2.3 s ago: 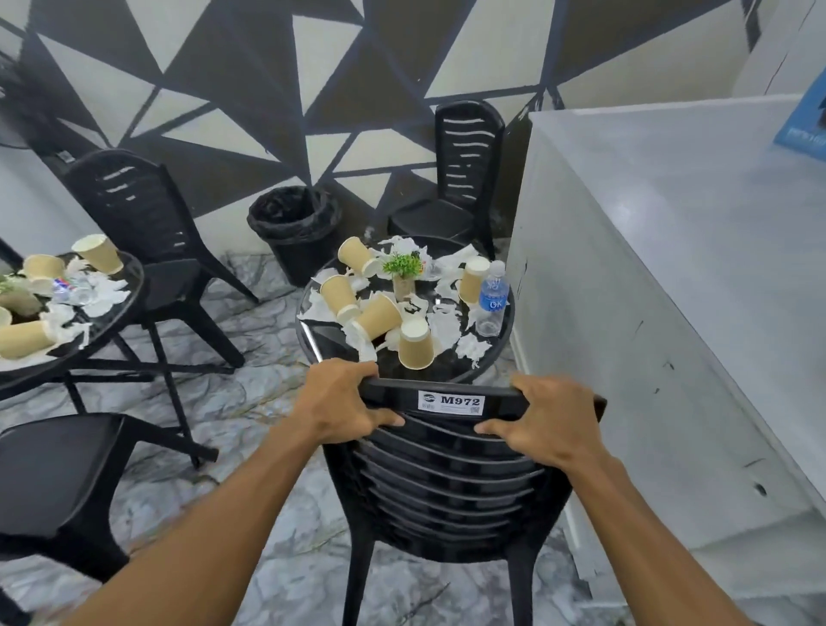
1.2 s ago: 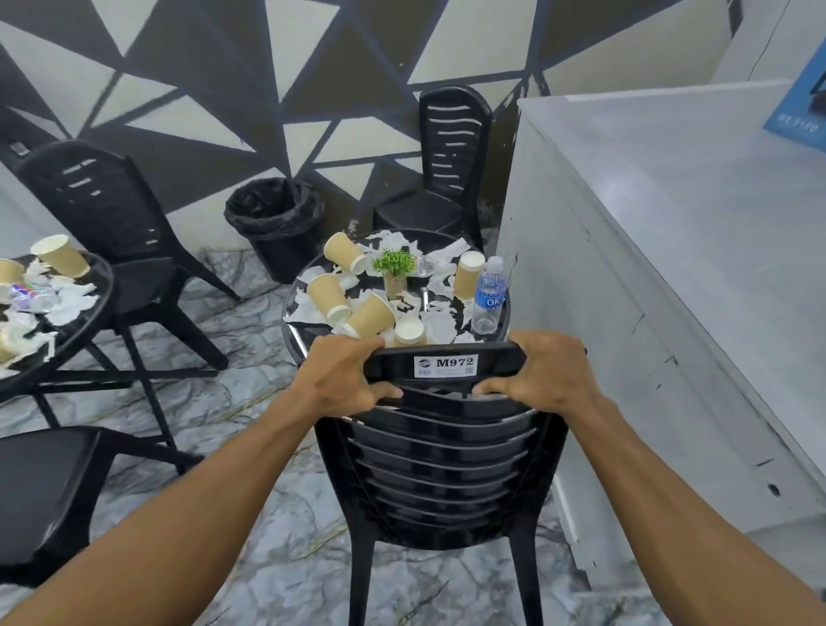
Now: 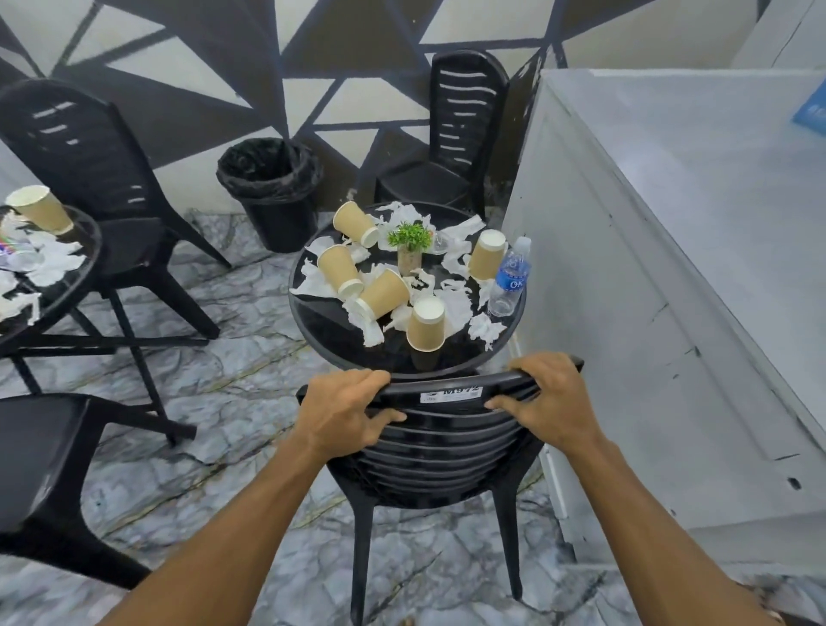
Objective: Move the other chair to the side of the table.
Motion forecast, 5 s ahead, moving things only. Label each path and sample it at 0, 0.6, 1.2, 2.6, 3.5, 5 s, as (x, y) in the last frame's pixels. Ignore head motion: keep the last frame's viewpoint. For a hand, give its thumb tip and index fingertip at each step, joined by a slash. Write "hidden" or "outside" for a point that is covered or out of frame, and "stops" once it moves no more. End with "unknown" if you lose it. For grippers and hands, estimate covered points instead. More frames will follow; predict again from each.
black plastic chair: (436, 458) (456, 523) outside outside outside (471, 472)
left hand: (404, 410)/(382, 383) (411, 502)/(380, 493) outside outside outside outside
right hand: (487, 407)/(510, 376) (497, 499)/(539, 481) outside outside outside outside

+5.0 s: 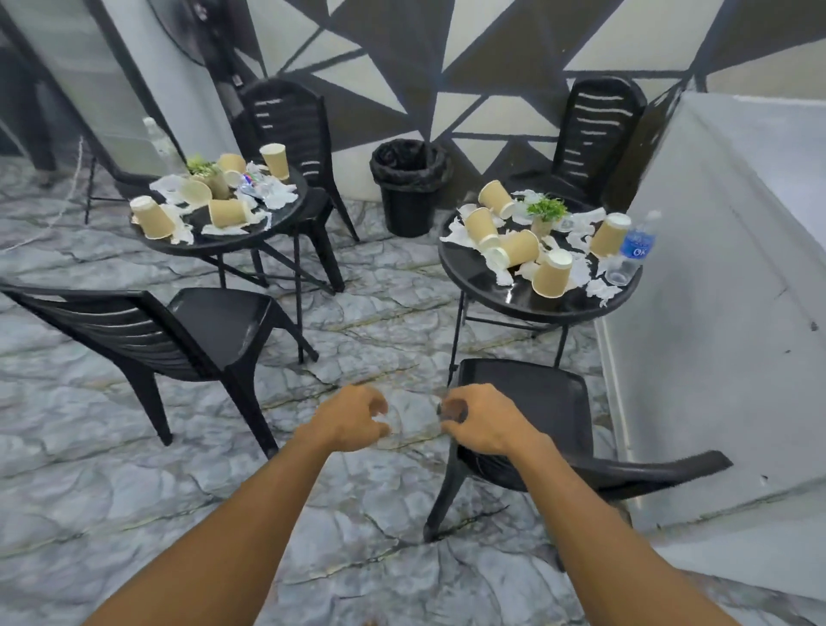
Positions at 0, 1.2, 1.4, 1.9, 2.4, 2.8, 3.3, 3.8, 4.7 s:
black plastic chair: (583, 155) (583, 155) (583, 155) (583, 155) (583, 155) (583, 155) (583, 155) (583, 155) (552, 158)
left hand: (392, 428)/(384, 413) (339, 240)/(338, 240) (344, 210)/(344, 211) (386, 162)/(388, 164) (436, 123)/(436, 125) (476, 105)/(474, 105) (535, 83)/(534, 87) (581, 67)/(586, 68) (591, 75)/(622, 63)
right hand: (438, 423)/(443, 411) (368, 241)/(375, 245) (375, 215)/(382, 219) (411, 172)/(417, 177) (454, 128)/(457, 133) (499, 111)/(499, 118) (552, 95)/(555, 100) (595, 61)/(603, 83) (585, 56)/(590, 57)

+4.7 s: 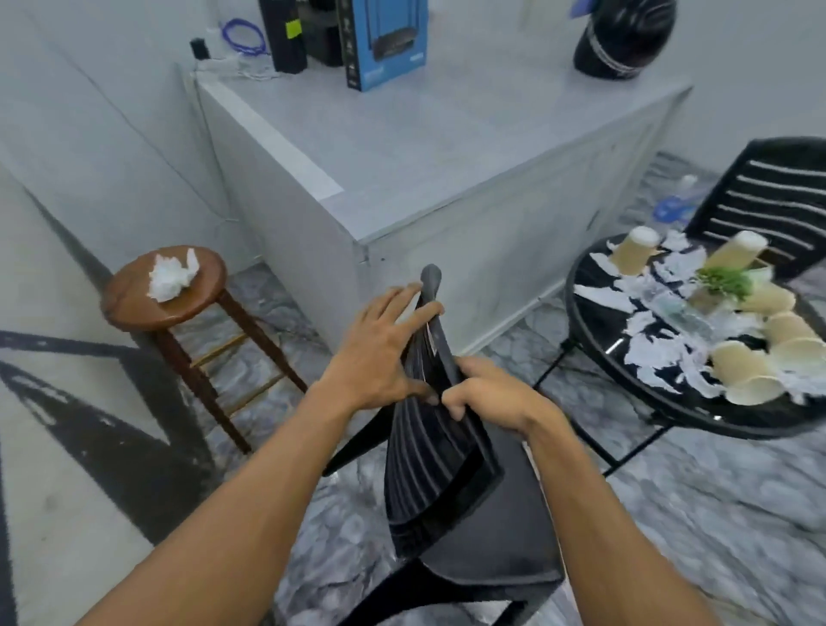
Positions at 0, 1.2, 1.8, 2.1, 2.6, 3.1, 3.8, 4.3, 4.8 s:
black plastic chair: (445, 484) (587, 516) (517, 445) (522, 431) (525, 417) (520, 407) (581, 420) (597, 415) (594, 418)
left hand: (440, 395)/(440, 305) (652, 456)/(628, 408) (547, 355)/(527, 324) (547, 337)/(550, 287) (562, 308)/(554, 269) (564, 297)/(541, 271) (652, 316)/(634, 288) (665, 317)/(643, 295) (634, 324)/(634, 294)
right hand: (454, 414)/(449, 397) (738, 487)/(768, 468) (612, 370)/(647, 364) (611, 347)/(644, 334) (617, 317)/(646, 301) (619, 302)/(653, 306) (709, 342)/(747, 353) (717, 350)/(760, 366) (705, 368)/(748, 365)

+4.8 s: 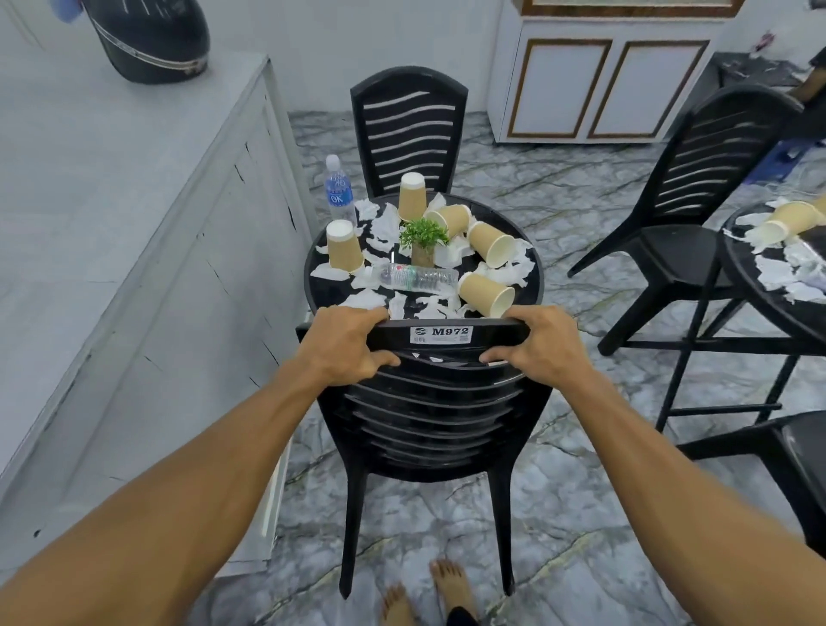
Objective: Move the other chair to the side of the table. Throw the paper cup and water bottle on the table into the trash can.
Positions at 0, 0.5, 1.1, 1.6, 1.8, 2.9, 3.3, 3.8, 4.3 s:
black plastic chair: (432, 416) (432, 450) (429, 507) (428, 483) (429, 487) (429, 492) (446, 483) stops
left hand: (401, 359)/(378, 328) (394, 422)/(375, 397) (375, 581)/(357, 577) (372, 533)/(368, 527) (394, 547)/(376, 542) (435, 580)/(405, 550) (522, 515)/(511, 485) (654, 444)/(635, 412) (633, 358)/(615, 343)
right hand: (478, 357)/(498, 325) (477, 419)/(506, 398) (497, 577)/(516, 560) (499, 527)/(519, 517) (498, 538)/(515, 532) (492, 579)/(513, 559) (578, 516)/(580, 512) (724, 456)/(721, 439) (678, 367)/(667, 356)

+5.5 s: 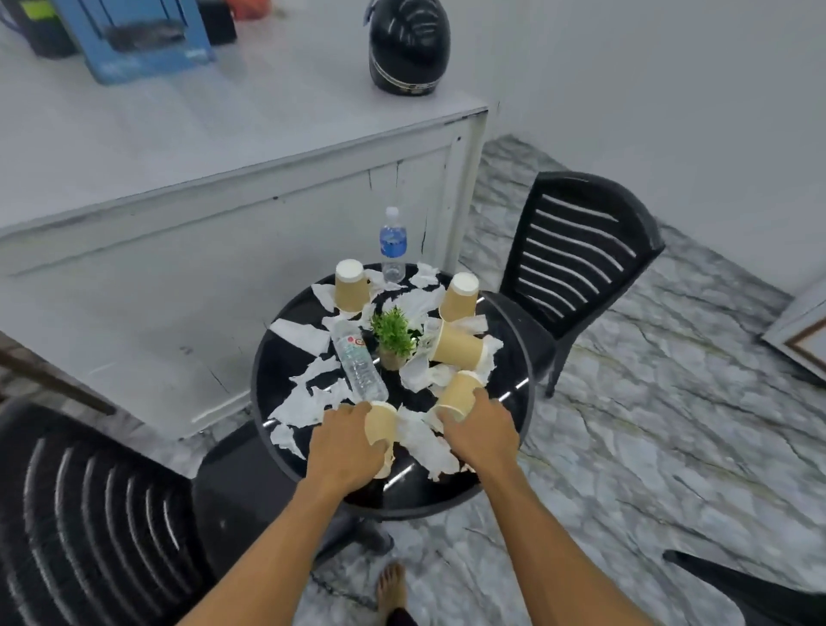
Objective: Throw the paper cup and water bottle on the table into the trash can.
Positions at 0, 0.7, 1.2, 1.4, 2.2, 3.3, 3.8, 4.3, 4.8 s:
brown paper cup: (379, 428) (378, 427) (316, 479) (224, 609) outside outside outside outside outside
brown paper cup: (458, 396) (448, 388) (384, 428) (304, 527) outside outside outside stops
left hand: (387, 436)/(368, 402) (395, 434)/(360, 401) (357, 489)/(289, 472) (271, 625)/outside unknown
right hand: (438, 406)/(474, 393) (436, 401)/(465, 369) (393, 456)/(391, 394) (316, 573)/(295, 500) outside outside outside outside (376, 573)/(377, 550)

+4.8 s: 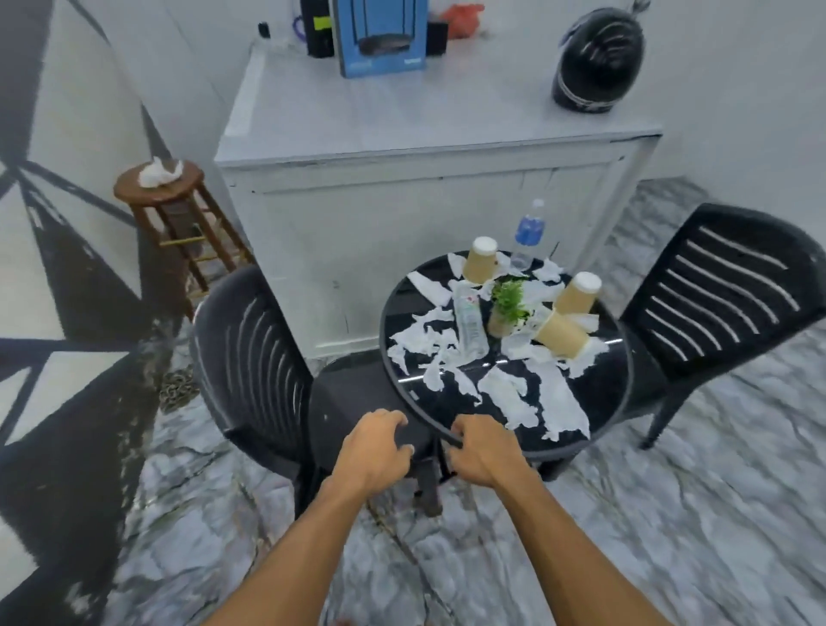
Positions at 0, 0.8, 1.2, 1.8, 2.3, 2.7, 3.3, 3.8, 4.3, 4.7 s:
brown paper cup: (560, 334) (560, 334) (550, 325) (543, 320) (534, 283) (338, 392) outside outside outside outside
clear bottle with green and red label: (469, 320) (469, 320) (466, 308) (463, 312) (433, 298) (259, 420) outside outside outside outside
left hand: (411, 441)/(406, 415) (486, 329)/(482, 310) (494, 317)/(473, 300) (483, 316)/(462, 301) (456, 310)/(428, 290) (289, 451)/(231, 438) outside outside outside outside
right hand: (451, 448)/(455, 438) (537, 341)/(542, 322) (547, 329)/(557, 299) (547, 325)/(554, 296) (524, 295)/(555, 255) (330, 423)/(341, 355) outside outside outside outside

